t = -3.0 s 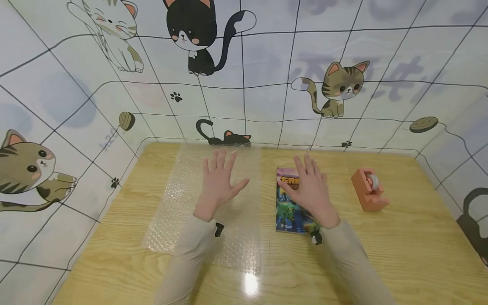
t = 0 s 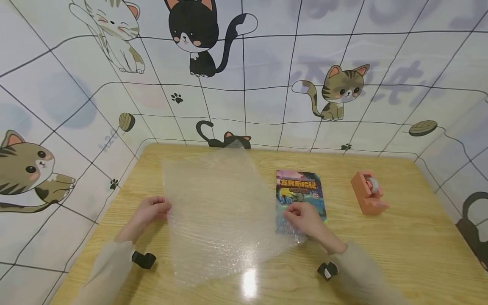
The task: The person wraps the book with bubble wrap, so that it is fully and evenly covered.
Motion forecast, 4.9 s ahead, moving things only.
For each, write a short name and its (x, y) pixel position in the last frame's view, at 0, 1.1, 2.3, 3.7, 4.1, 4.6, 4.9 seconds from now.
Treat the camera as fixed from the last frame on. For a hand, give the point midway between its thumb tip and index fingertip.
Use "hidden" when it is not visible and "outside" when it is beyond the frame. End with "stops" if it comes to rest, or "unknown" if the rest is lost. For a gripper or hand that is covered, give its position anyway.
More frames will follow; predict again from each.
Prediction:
clear bubble wrap sheet: (225, 212) (244, 216) (247, 217) (238, 217) stops
left hand: (174, 204) (194, 238) (256, 166) (287, 175) stops
right hand: (287, 215) (308, 198) (322, 187) (323, 206) (321, 203) (322, 197) (320, 194)

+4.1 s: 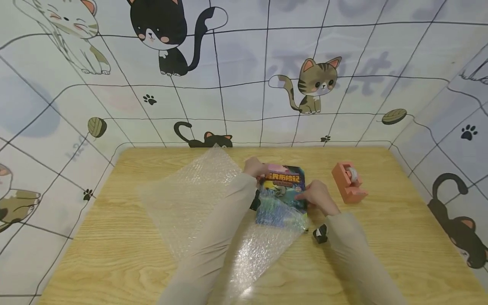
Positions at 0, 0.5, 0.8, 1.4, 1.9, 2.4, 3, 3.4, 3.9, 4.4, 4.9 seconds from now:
colorful paperback book: (282, 197) (283, 195) (283, 194) (288, 188) (297, 164) (292, 152) (245, 167) (223, 187) (212, 206) (214, 214) (221, 214)
right hand: (304, 196) (305, 190) (302, 187) (311, 180) (325, 153) (318, 139) (274, 153) (251, 171) (239, 190) (237, 197) (243, 198)

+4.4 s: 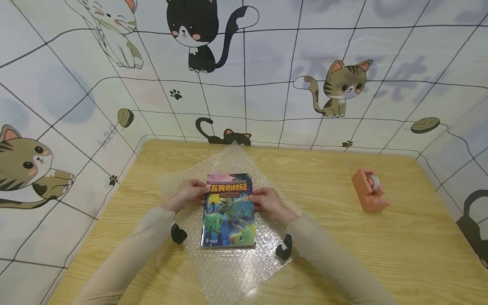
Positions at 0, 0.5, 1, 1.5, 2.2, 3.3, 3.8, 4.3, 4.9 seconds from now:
clear bubble wrap sheet: (233, 216) (239, 215) (257, 212) (274, 211) stops
colorful paperback book: (229, 210) (236, 210) (255, 209) (271, 207) stops
left hand: (210, 189) (216, 191) (235, 189) (250, 187) (255, 185) (254, 184) (254, 184) (254, 184) (253, 190)
right hand: (253, 196) (258, 197) (277, 195) (293, 194) (298, 193) stops

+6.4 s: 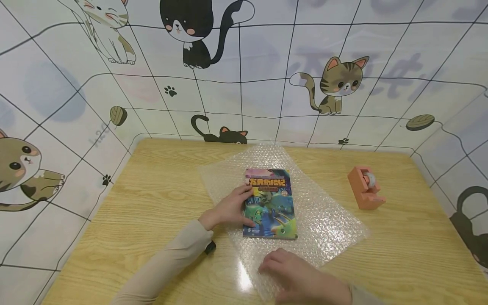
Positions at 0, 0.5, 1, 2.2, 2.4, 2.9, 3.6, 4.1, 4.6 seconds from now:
right hand: (269, 287) (275, 282) (281, 242) (274, 204) (273, 204) (273, 204) (287, 162) (288, 150) (283, 157)

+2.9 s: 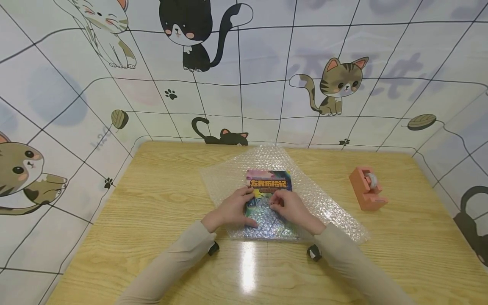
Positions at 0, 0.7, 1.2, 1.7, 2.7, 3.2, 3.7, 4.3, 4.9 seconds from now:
right hand: (274, 206) (287, 163) (288, 151) (283, 159) (284, 186) (285, 189) (285, 190) (299, 188) (340, 211)

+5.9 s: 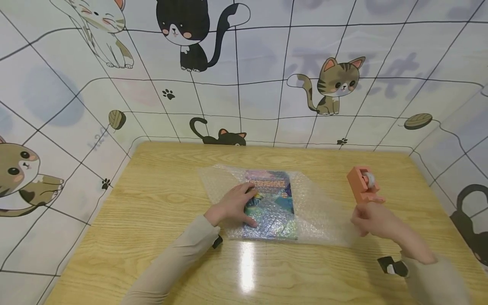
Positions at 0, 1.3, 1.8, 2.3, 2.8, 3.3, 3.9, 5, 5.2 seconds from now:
clear bubble wrap sheet: (272, 206) (262, 205) stops
right hand: (357, 223) (275, 197) (262, 203) (259, 208) (262, 215) (264, 215) (277, 211) stops

